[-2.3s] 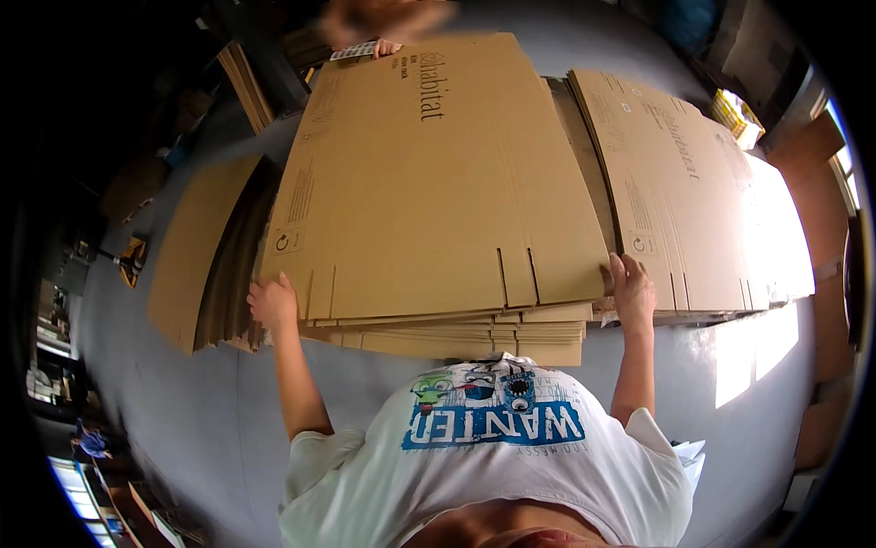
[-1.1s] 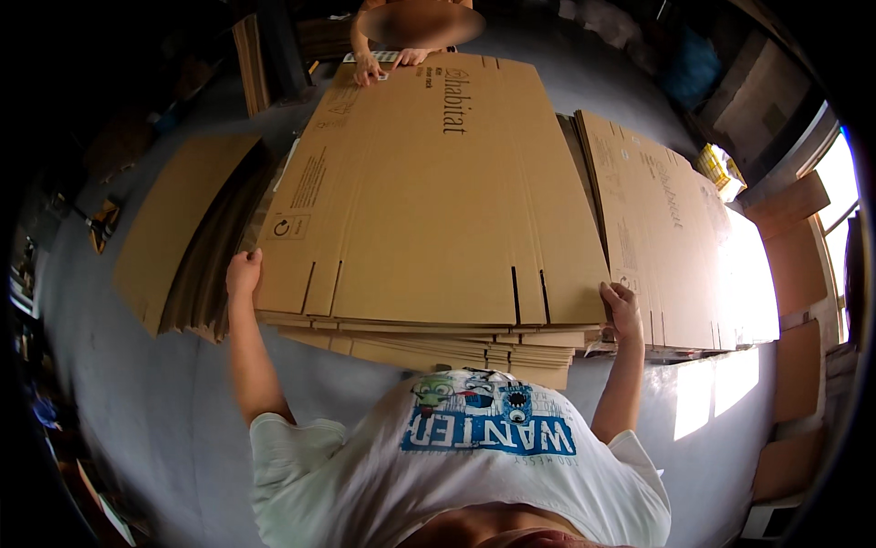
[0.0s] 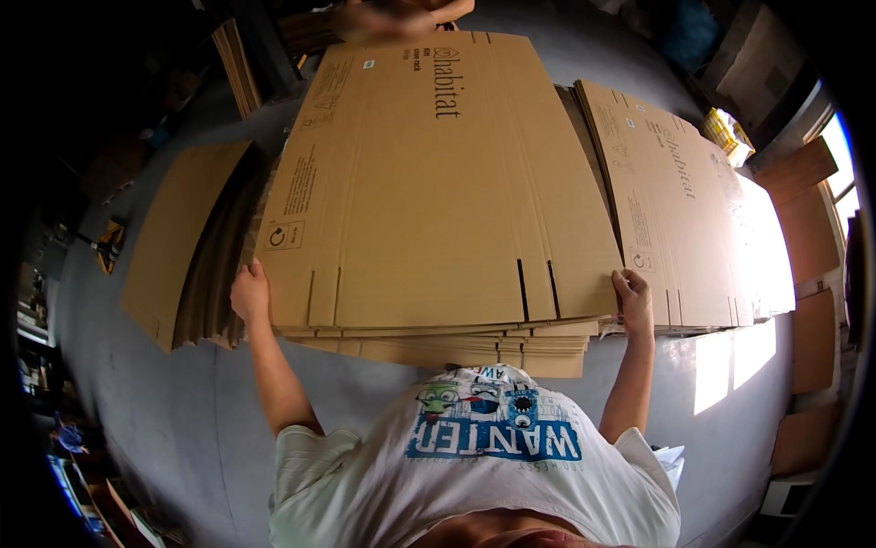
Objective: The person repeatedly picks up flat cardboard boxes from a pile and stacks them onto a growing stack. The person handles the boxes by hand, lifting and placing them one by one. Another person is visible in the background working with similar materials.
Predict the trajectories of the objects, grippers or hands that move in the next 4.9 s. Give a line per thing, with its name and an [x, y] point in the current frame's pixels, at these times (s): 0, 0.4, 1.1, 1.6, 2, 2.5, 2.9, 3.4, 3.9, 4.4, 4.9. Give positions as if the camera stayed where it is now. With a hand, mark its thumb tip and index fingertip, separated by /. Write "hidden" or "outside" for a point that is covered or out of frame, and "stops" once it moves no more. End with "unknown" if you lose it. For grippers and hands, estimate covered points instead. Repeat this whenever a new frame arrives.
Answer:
flat brown habitat cardboard box: [434, 170] [435, 170] [435, 170] [435, 171] [456, 167] [671, 171] [693, 219] [683, 222] [678, 212] stops
flat brown habitat cardboard box: hidden hidden hidden hidden [572, 309] [572, 309] [572, 309] [440, 186] [461, 192] [468, 191] [459, 194]
left hand: [256, 261]/[249, 269] [255, 259]/[250, 271] [255, 260]/[251, 271] [255, 261]/[250, 270] [255, 262]/[255, 271] [577, 195]/[570, 199] [631, 246]/[629, 233] [272, 278]/[254, 276] [267, 273]/[251, 278] [246, 254]/[241, 265] [251, 256]/[249, 269]
right hand: [617, 271]/[614, 282] [618, 272]/[615, 282] [617, 272]/[615, 284] [617, 273]/[614, 283] [638, 258]/[628, 256] [733, 306]/[715, 294] [661, 298]/[655, 304] [660, 309]/[662, 319] [597, 278]/[609, 284] [618, 264]/[625, 266] [605, 267]/[616, 267]

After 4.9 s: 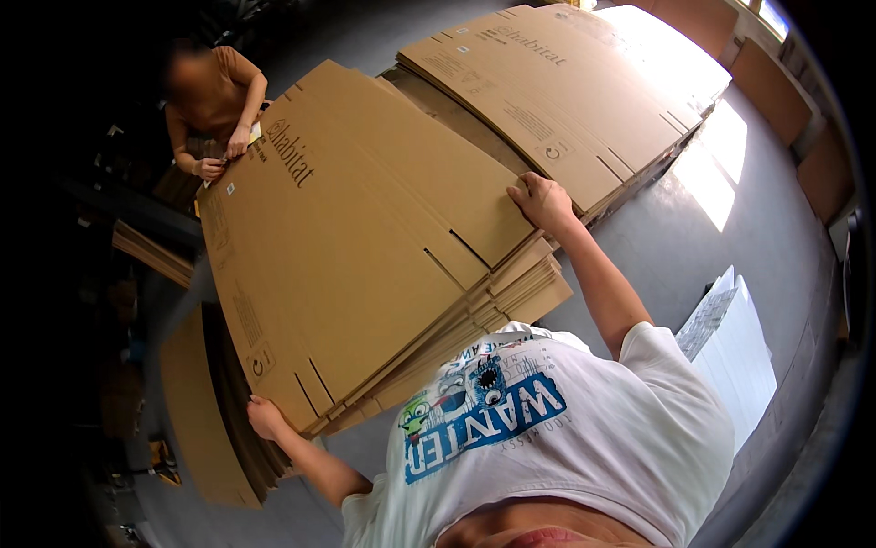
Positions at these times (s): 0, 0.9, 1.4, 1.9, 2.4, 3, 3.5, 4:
flat brown habitat cardboard box: [350, 233] [330, 230] [321, 232] [322, 231] [322, 230] [322, 230] [344, 211] [506, 36]
left hand: [252, 395]/[259, 405] [255, 394]/[262, 403] [255, 394]/[264, 403] [254, 395]/[264, 403] [255, 395]/[263, 403] [255, 395]/[264, 403] [258, 383]/[266, 386] [471, 134]/[465, 145]
right hand: [510, 190]/[524, 181] [514, 189]/[527, 178] [514, 187]/[528, 177] [514, 188]/[527, 177] [514, 188]/[527, 178] [514, 187]/[528, 177] [554, 134]/[543, 131] [594, 138]/[582, 141]

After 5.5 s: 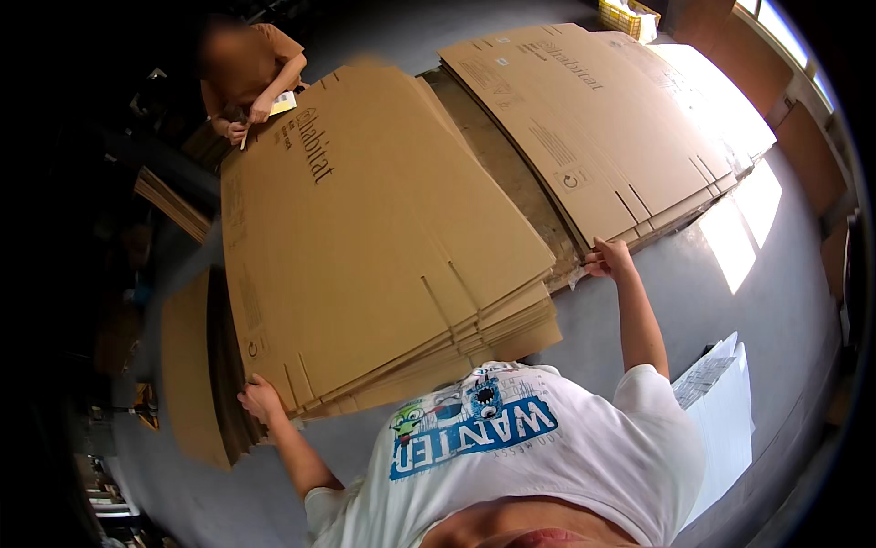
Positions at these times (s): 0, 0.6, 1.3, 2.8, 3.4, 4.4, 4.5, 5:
flat brown habitat cardboard box: [591, 126] [562, 119] stops
flat brown habitat cardboard box: [359, 233] [341, 234] [325, 244] stops
right hand: [596, 237]/[594, 244] [523, 250]/[536, 235] [526, 222]/[538, 216] stops

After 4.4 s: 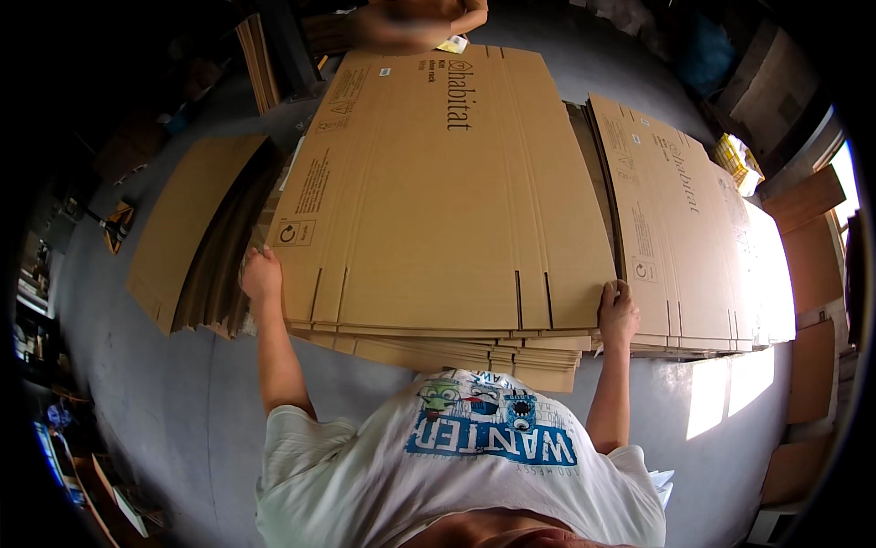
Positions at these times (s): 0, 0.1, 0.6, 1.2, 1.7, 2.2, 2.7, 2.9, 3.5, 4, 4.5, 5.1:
flat brown habitat cardboard box: [441, 182] [437, 182] [441, 182] [439, 182] [445, 180] [545, 204] [688, 233] [691, 243] [684, 244] [673, 243] [677, 239] [660, 220]
flat brown habitat cardboard box: hidden hidden hidden hidden hidden [578, 239] [578, 239] [578, 239] [578, 239] [578, 239] [468, 203] [454, 191]
left hand: [265, 248]/[255, 253] [263, 248]/[254, 255] [265, 249]/[255, 254] [265, 249]/[254, 254] [267, 246]/[256, 251] [340, 234]/[342, 241] [636, 277]/[628, 271] [683, 366]/[700, 345] [687, 526]/[718, 522] [427, 243]/[438, 215] [268, 268]/[253, 268] [270, 271]/[260, 269]
right hand: [610, 285]/[618, 283] [609, 284]/[617, 283] [610, 284]/[618, 284] [609, 284]/[618, 283] [611, 284]/[620, 282] [747, 300]/[738, 292] [669, 302]/[668, 304] [660, 313]/[657, 317] [662, 316]/[659, 324] [652, 318]/[648, 328] [657, 320]/[655, 342] [606, 302]/[611, 304]

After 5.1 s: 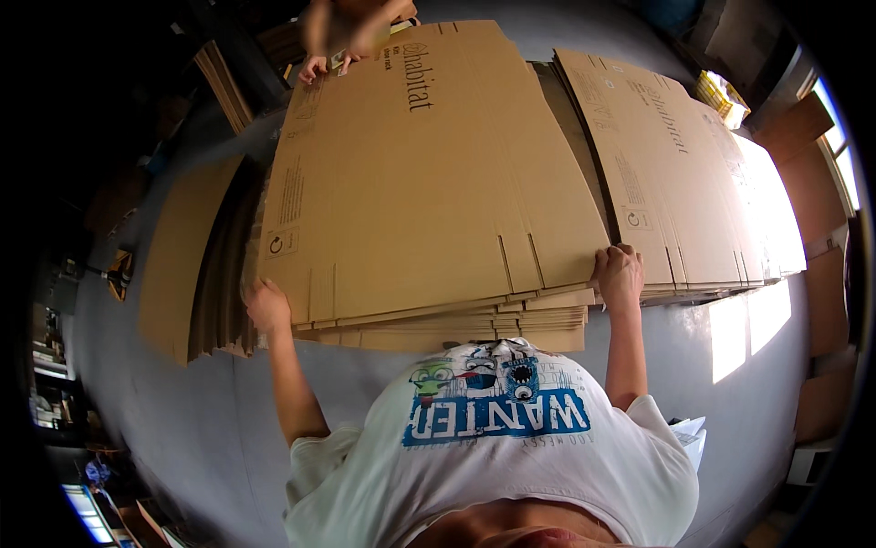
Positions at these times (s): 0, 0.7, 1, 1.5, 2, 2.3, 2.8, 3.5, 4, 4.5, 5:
flat brown habitat cardboard box: [424, 167] [405, 166] stops

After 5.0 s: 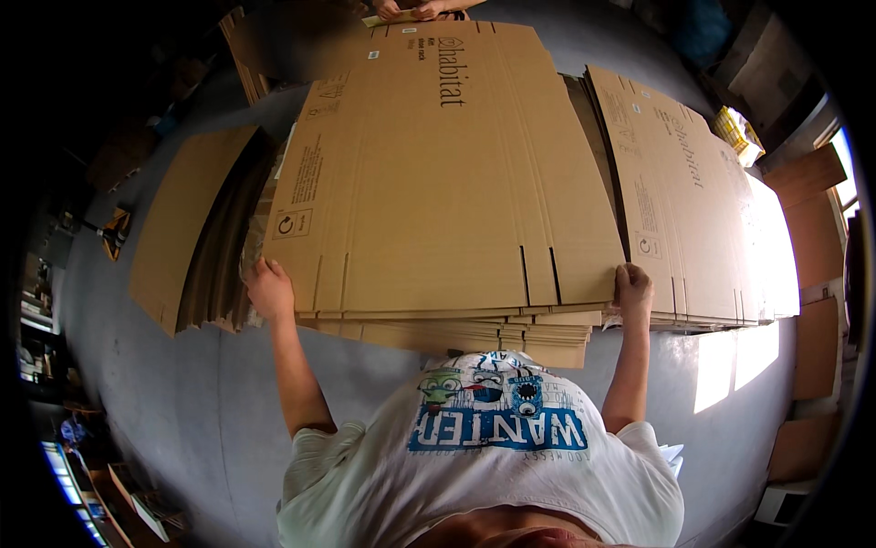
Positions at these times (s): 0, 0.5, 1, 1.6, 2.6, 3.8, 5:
flat brown habitat cardboard box: [441, 160] [587, 148] [735, 193] [705, 227] [680, 206] [680, 206] hidden
flat brown habitat cardboard box: hidden [459, 169] [459, 169] [459, 169] [440, 163] [455, 162] [679, 217]
left hand: [273, 262]/[263, 259] [320, 225]/[327, 227] [648, 219]/[640, 217] [357, 227]/[341, 215] [280, 258]/[262, 269] [264, 245]/[252, 252] [588, 238]/[591, 229]
right hand: [623, 266]/[623, 266] [780, 238]/[770, 224] [690, 270]/[694, 268] [668, 306]/[673, 304] [610, 267]/[626, 268] [644, 255]/[639, 247] [667, 295]/[667, 298]

